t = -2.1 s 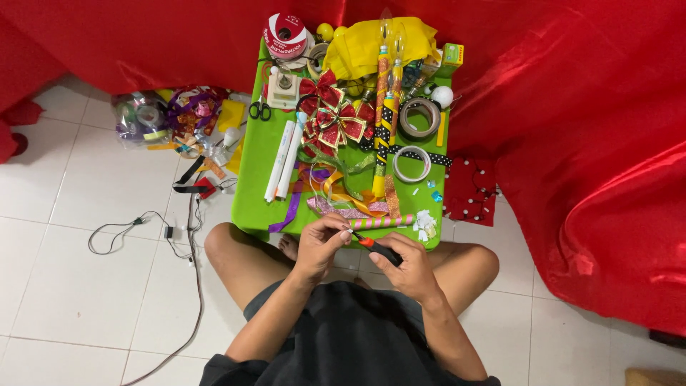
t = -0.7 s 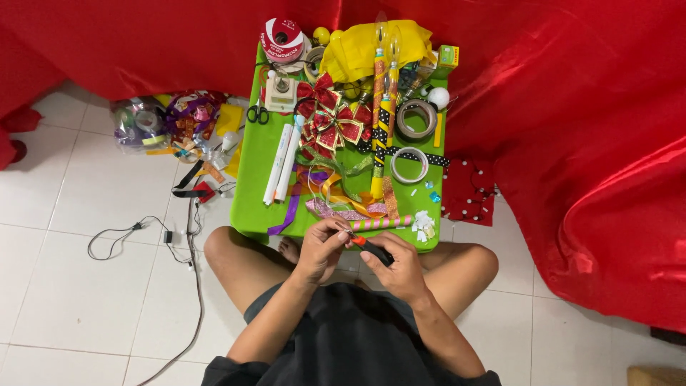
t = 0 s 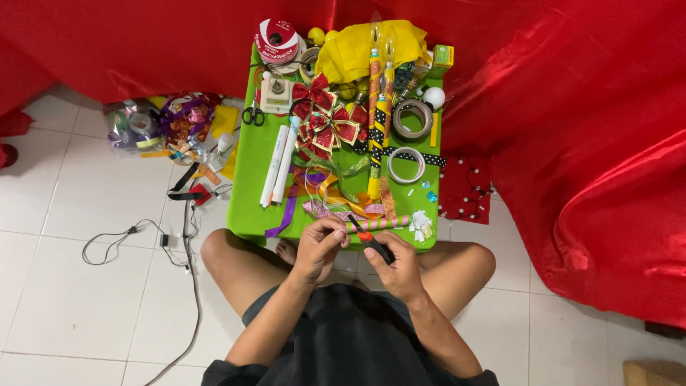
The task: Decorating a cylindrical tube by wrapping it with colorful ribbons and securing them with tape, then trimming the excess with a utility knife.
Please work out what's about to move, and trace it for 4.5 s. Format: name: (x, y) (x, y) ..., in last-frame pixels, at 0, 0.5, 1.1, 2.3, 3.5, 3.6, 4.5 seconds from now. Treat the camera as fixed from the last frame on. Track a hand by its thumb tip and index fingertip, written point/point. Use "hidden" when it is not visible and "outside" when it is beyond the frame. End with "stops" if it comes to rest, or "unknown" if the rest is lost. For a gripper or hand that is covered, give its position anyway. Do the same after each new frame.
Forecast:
black and orange utility knife: (373, 242) (425, 200) (405, 194) stops
small piece of white tape: (342, 235) (309, 222) (327, 227) (345, 236) (340, 235) (340, 236) (356, 239)
left hand: (341, 233)/(341, 231) (311, 224)/(316, 217) (325, 229)/(344, 221) (345, 237)/(362, 224) (339, 235)/(353, 225) (339, 236)/(353, 225) (346, 242)/(341, 217)
right hand: (366, 248)/(364, 244) (423, 212)/(429, 200) (407, 203)/(410, 192) (383, 225)/(381, 226) (414, 189)/(413, 178) (416, 188)/(417, 176) (363, 245)/(359, 234)

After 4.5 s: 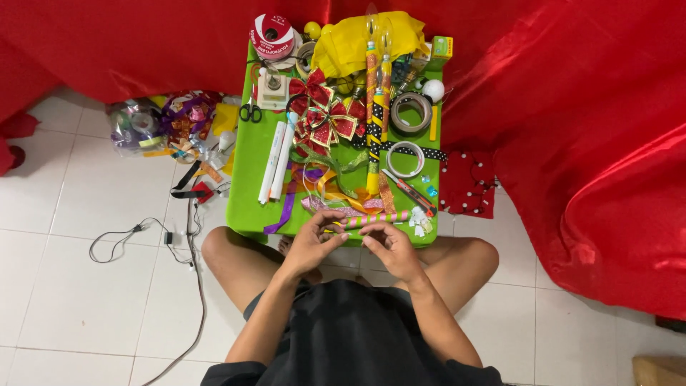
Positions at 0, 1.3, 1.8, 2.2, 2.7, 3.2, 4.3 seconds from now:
small piece of white tape: (359, 236) (426, 225) (424, 226) (424, 226) (422, 225) (422, 224) (401, 227)
short orange glitter ribbon: (387, 195) (387, 195) (387, 195) (387, 195) (387, 195) (386, 190) (353, 218)
left hand: (349, 239)/(344, 213) (370, 234)/(375, 219) (383, 228)/(384, 211) (385, 227)/(387, 209) (380, 212)/(386, 209) (394, 205)/(396, 202) (362, 217)/(353, 202)
right hand: (366, 241)/(362, 231) (435, 224)/(431, 221) (432, 226)/(427, 224) (431, 227)/(427, 226) (427, 225)/(423, 224) (429, 225)/(423, 225) (408, 228)/(402, 229)

